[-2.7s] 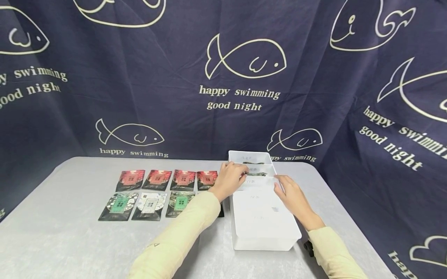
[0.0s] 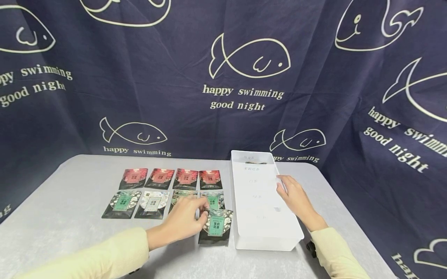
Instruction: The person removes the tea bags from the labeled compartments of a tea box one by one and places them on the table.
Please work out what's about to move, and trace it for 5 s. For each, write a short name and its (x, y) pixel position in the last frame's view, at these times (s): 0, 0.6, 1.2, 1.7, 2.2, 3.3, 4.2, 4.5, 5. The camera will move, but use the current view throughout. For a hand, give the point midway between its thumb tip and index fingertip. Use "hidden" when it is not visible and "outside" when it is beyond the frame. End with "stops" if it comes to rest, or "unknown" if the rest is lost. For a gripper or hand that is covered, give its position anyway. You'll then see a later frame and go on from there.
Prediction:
green-label tea bag: (216, 227) (216, 235) stops
left hand: (211, 215) (209, 223) (209, 222) (215, 206) (230, 186) (251, 166) (253, 164) (253, 164) (249, 163)

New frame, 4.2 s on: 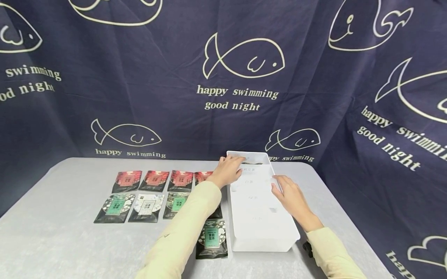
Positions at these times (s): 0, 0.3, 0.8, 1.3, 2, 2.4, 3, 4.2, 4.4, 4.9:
yellow-label tea bag: (252, 164) (252, 164) (249, 163) (247, 162) (247, 157) (245, 155) (227, 168) (183, 222) (181, 232) (178, 239)
left hand: (249, 165) (248, 165) (245, 163) (243, 162) (244, 152) (242, 149) (223, 159) (179, 210) (177, 219) (175, 224)

